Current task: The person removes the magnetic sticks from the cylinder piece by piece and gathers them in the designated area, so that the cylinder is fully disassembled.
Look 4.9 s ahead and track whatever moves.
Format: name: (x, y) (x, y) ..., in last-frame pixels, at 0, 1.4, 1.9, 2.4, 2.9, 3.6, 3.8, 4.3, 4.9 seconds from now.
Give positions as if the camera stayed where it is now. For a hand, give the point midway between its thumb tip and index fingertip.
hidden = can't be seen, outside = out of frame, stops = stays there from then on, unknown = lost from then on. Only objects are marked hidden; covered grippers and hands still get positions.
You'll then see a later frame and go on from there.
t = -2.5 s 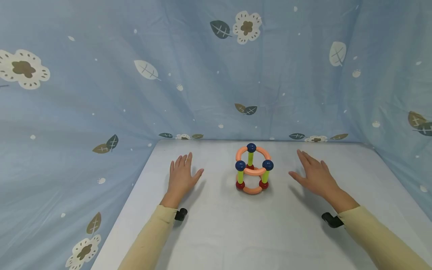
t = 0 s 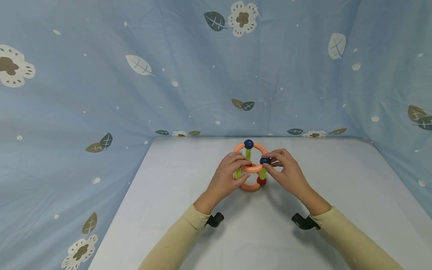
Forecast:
left hand: (250, 170) (253, 173) (250, 174) (249, 174) (249, 170) (235, 162) (232, 164) (231, 171) (234, 182)
right hand: (263, 163) (263, 163) (263, 163) (263, 162) (264, 161) (270, 164) (270, 168) (269, 178) (264, 183)

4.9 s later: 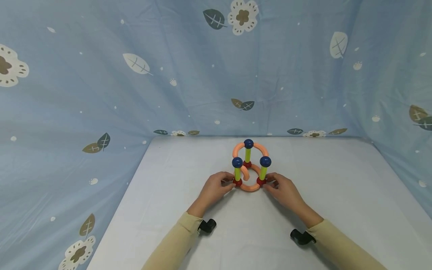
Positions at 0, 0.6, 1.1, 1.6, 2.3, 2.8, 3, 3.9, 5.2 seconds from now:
curved orange magnetic stick: (245, 172) (248, 173) (255, 175) (259, 176) stops
curved orange magnetic stick: (236, 149) (235, 151) (234, 158) (236, 167) (238, 170) stops
dark blue magnetic ball: (237, 163) (239, 165) (244, 171) (251, 174) (254, 176) stops
lime green magnetic stick: (238, 174) (239, 177) (244, 182) (250, 185) (253, 187) stops
left hand: (233, 182) (236, 186) (242, 191) (246, 194) (248, 196) (248, 196) (246, 196) (231, 186) (253, 176)
right hand: (264, 184) (264, 181) (264, 176) (263, 173) (261, 172) (262, 173) (263, 174) (267, 180) (258, 177)

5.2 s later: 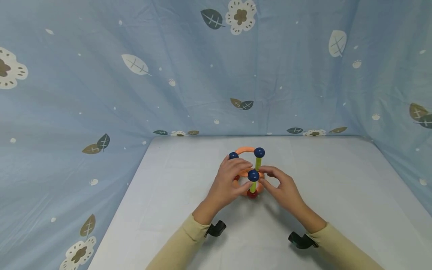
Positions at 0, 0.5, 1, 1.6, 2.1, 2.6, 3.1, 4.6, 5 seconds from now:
curved orange magnetic stick: (261, 175) (262, 176) (267, 176) (289, 177) (302, 179) (308, 183) stops
right hand: (258, 176) (257, 177) (262, 176) (287, 178) (299, 180) (306, 183) (306, 182) (264, 177) (253, 177)

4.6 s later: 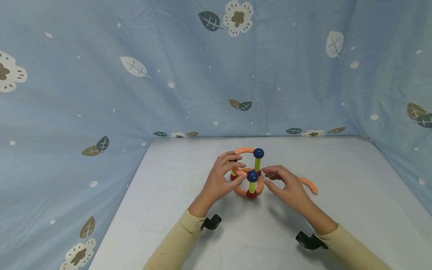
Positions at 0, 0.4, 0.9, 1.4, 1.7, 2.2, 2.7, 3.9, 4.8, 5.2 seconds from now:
left hand: (245, 173) (244, 175) (245, 176) (244, 177) (245, 177) (245, 177) (244, 178) (243, 177) (241, 184) (244, 189)
right hand: (263, 178) (252, 178) stops

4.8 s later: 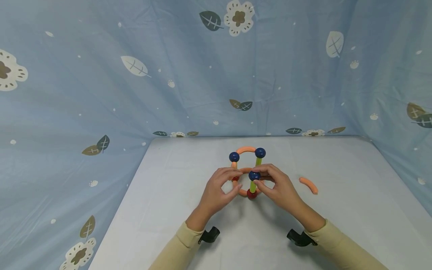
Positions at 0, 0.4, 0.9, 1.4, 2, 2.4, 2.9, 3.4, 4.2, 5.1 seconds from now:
dark blue magnetic ball: (254, 175) (254, 175) (254, 175) (254, 175) (254, 175) (254, 176) (256, 175) (264, 174) (279, 154) (280, 150)
left hand: (241, 182) (244, 187) (245, 189) (249, 190) (253, 190) stops
right hand: (253, 178) (253, 178) (253, 178) (252, 179) (253, 178) (252, 179) (254, 177) (263, 176) (278, 154) (279, 150)

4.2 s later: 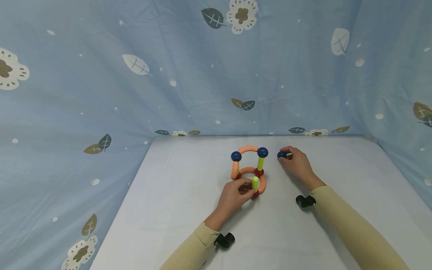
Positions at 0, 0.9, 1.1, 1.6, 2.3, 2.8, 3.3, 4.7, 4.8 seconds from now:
right hand: (281, 155) (281, 150) (282, 150) (285, 152) (285, 163) (277, 171) (272, 177) (255, 188) (255, 188)

